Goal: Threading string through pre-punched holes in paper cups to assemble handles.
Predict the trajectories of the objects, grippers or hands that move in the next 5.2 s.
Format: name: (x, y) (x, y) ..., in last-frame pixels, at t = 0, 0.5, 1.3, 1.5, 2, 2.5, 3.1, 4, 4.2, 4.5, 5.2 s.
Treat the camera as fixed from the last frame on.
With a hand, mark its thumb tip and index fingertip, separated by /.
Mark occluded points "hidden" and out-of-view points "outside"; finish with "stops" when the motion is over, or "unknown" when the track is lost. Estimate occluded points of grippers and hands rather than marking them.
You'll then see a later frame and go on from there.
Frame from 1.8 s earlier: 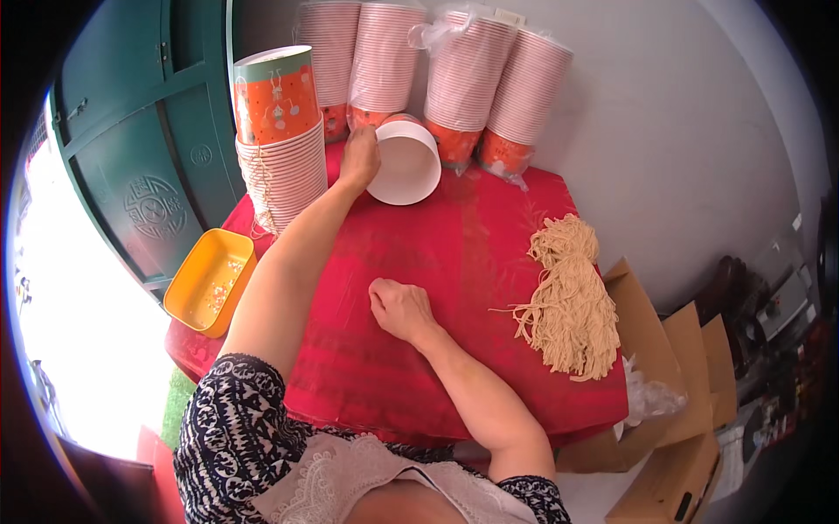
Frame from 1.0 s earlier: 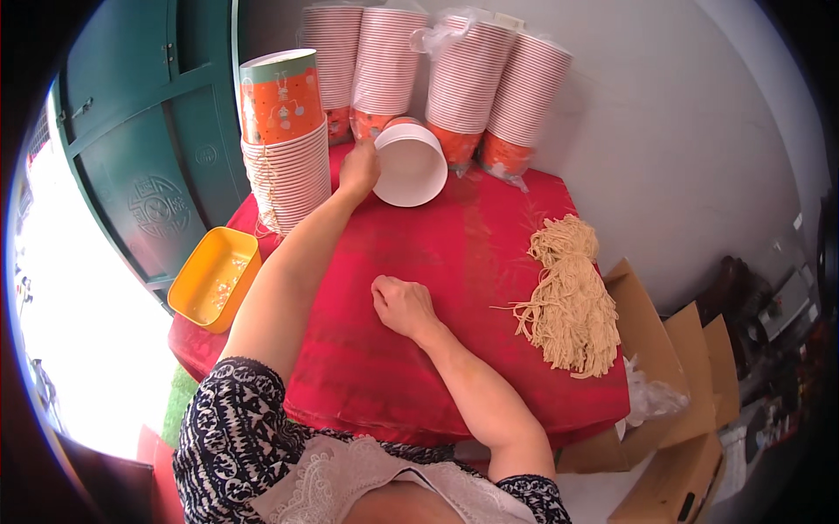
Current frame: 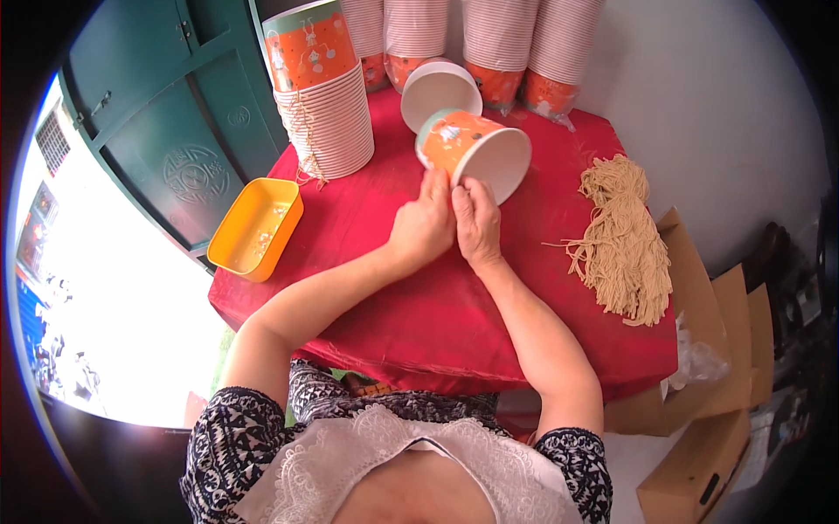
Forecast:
orange patterned paper cup: (473, 153) (489, 163) (427, 165) (439, 165) (431, 162) (426, 159) (438, 157) (447, 159) stops
left hand: (450, 209)/(439, 172) (399, 186)/(402, 182) (380, 162)/(378, 167) (392, 168)/(389, 171) (427, 197)/(422, 192) (436, 201)/(435, 196) (437, 205)/(434, 200) (431, 206)/(427, 204) (429, 206)/(426, 204) (430, 206)/(426, 203) (343, 163)/(341, 160)
right hand: (456, 189)/(458, 181) (440, 202)/(454, 181) (465, 200)/(455, 202) (468, 194)/(461, 196) (455, 196)/(460, 184) (448, 204)/(453, 186) (441, 211)/(445, 198) (431, 212)/(439, 207) (431, 214)/(438, 207) (432, 214)/(440, 205) (434, 219)/(440, 214)

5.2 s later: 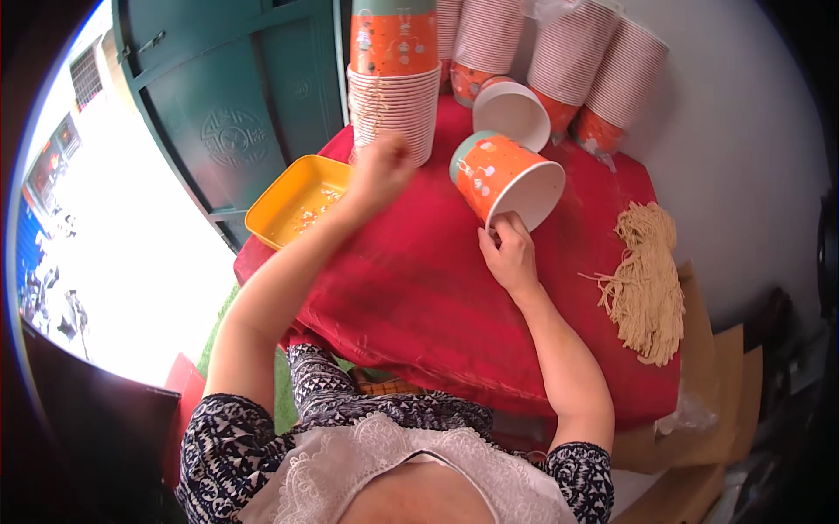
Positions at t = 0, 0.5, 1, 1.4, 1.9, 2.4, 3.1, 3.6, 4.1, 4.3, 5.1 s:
orange patterned paper cup: (506, 181) (491, 183) (462, 226) (464, 222) (465, 221) (463, 224) (459, 216) (454, 229) (456, 237) stops
single beige string: hidden hidden hidden (580, 272) (579, 270) (533, 325) (554, 311) (579, 287) (558, 309) stops
left hand: (407, 159)/(405, 156) (307, 191)/(296, 193) (446, 215)/(450, 171) (463, 199)/(461, 162) (466, 195)/(461, 161) (468, 201)/(460, 163) (459, 217)/(443, 167) (428, 245)/(429, 242) (430, 255)/(437, 249) (434, 237)/(442, 232) (443, 240)/(453, 235)
right hand: (483, 231)/(490, 227) (472, 233)/(479, 230) (443, 290)/(456, 287) (586, 270)/(584, 265) (586, 268)/(588, 268) (453, 342)/(461, 341) (474, 273)/(482, 271) (499, 256)/(496, 248) (487, 307)/(477, 304) (482, 308)/(469, 305) (474, 299)/(462, 297)

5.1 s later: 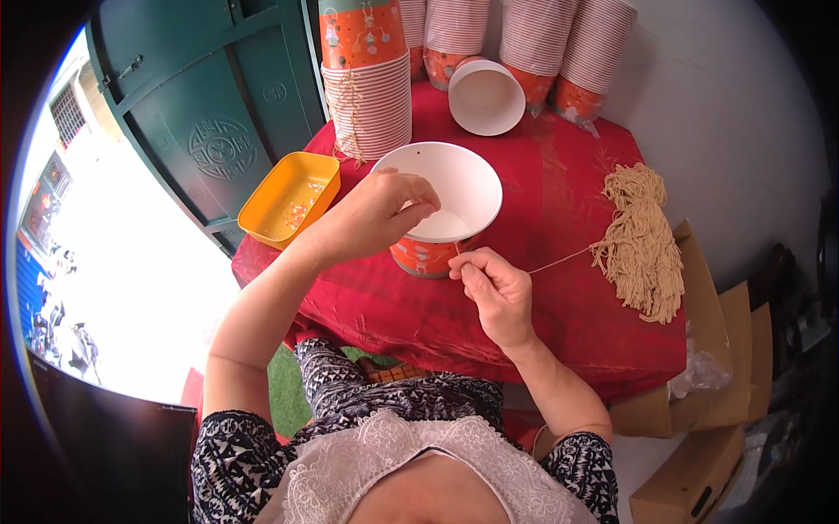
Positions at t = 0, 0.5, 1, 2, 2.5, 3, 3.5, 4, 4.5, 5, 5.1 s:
orange patterned paper cup: (439, 207) (436, 202) (432, 200) (424, 172) stops
single beige string: (548, 266) (546, 262) (554, 269) (551, 253) (558, 252) (551, 242) (547, 240) stops
left hand: (427, 212)/(437, 206) (447, 239)/(462, 239) (448, 256)/(445, 257) (452, 213)/(449, 217) (458, 219)/(454, 219) (461, 219)/(456, 218) (461, 218)/(456, 220) (460, 216)/(456, 216) (452, 217)/(457, 211) (443, 217)/(458, 199) (443, 217)/(458, 198)
right hand: (465, 268)/(453, 267) (460, 258)/(449, 256) (481, 239)/(477, 279) (462, 208)/(472, 215) (468, 228)/(467, 229) (471, 214)/(470, 221) (474, 215)/(468, 204) (471, 212)/(469, 207) (474, 211)/(470, 205) (464, 211)/(471, 207) (462, 211)/(468, 208)

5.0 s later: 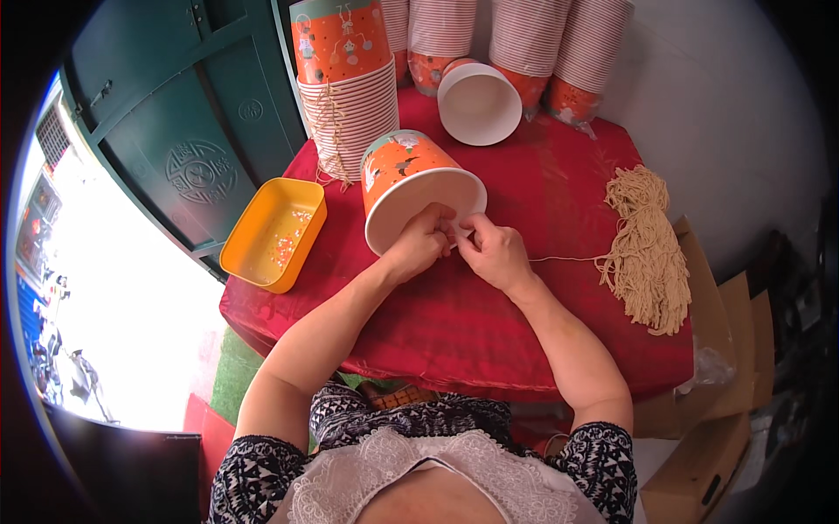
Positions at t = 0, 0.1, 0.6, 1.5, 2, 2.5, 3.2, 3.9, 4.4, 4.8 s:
single beige string: (548, 258) (546, 258) (549, 258) (552, 261) (551, 260) (549, 260) (441, 270) (434, 322) stops
left hand: (440, 240)/(455, 219) (440, 240)/(455, 218) (455, 237)/(455, 235) (462, 239)/(458, 237) (460, 235)/(454, 239) (457, 232)/(454, 236) (454, 246)/(454, 241) (452, 244)/(459, 233) (448, 238)/(449, 229) (446, 233)/(448, 226)
right hand: (463, 233)/(470, 229) (461, 234)/(466, 230) (469, 226)/(470, 225) (478, 232)/(469, 235) (470, 239)/(469, 232) (468, 236)/(472, 234) (426, 318)/(431, 311) (468, 228)/(466, 225) (470, 224)/(464, 216) (472, 226)/(463, 218)

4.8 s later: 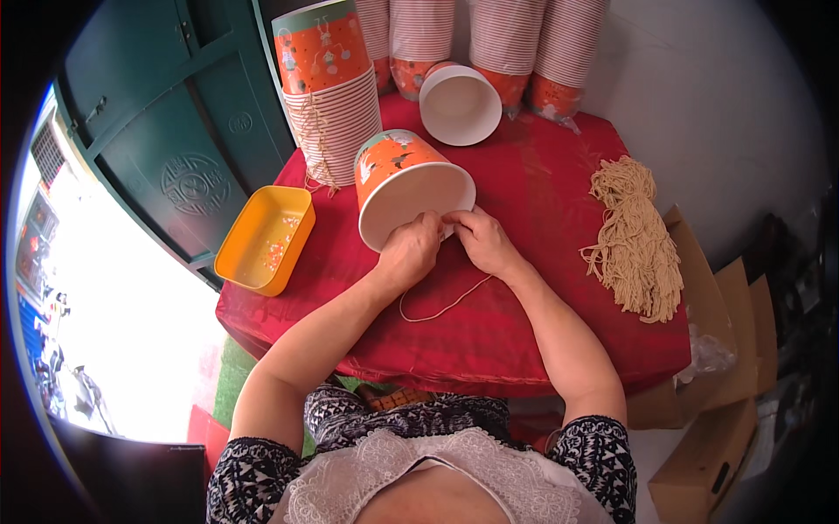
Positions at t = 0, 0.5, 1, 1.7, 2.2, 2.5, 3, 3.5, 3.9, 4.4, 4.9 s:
left hand: (432, 232)/(433, 225) (431, 236)/(429, 233) (431, 246)/(431, 242) (427, 235)/(425, 235) (440, 235)/(436, 236) (447, 225)/(443, 232) (439, 222)/(434, 224) (437, 236)/(439, 233) stops
right hand: (456, 224)/(447, 217) (452, 236)/(452, 230) (452, 239)/(454, 234) (459, 230)/(461, 231) (457, 232)/(457, 227) (459, 233)/(457, 225) (455, 233)/(454, 229) (453, 233)/(451, 232) (460, 216)/(460, 216) (465, 226)/(463, 217) (456, 227)/(455, 219)

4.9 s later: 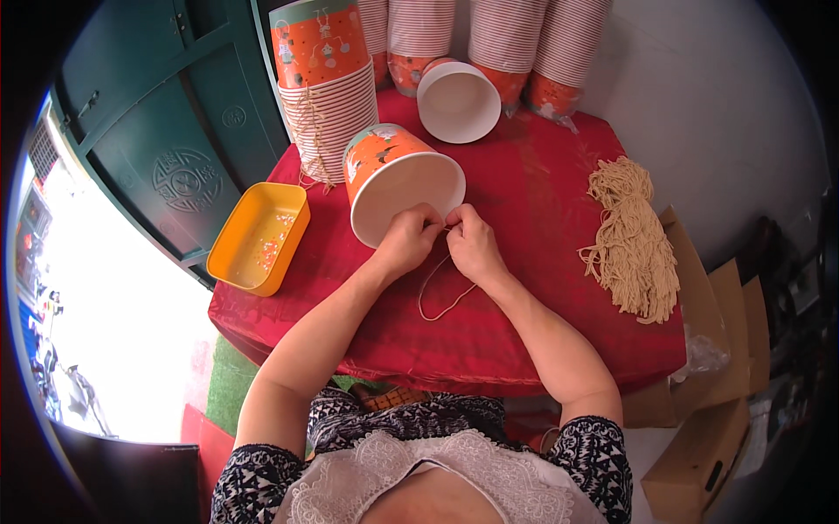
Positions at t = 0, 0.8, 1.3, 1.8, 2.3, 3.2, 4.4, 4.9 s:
left hand: (437, 228)/(437, 226) (431, 222)/(435, 222) (425, 227)/(428, 225) (428, 231)/(427, 230) (427, 230)/(427, 229) (427, 227)/(425, 227) (425, 230)/(424, 229) (419, 225)/(415, 225)

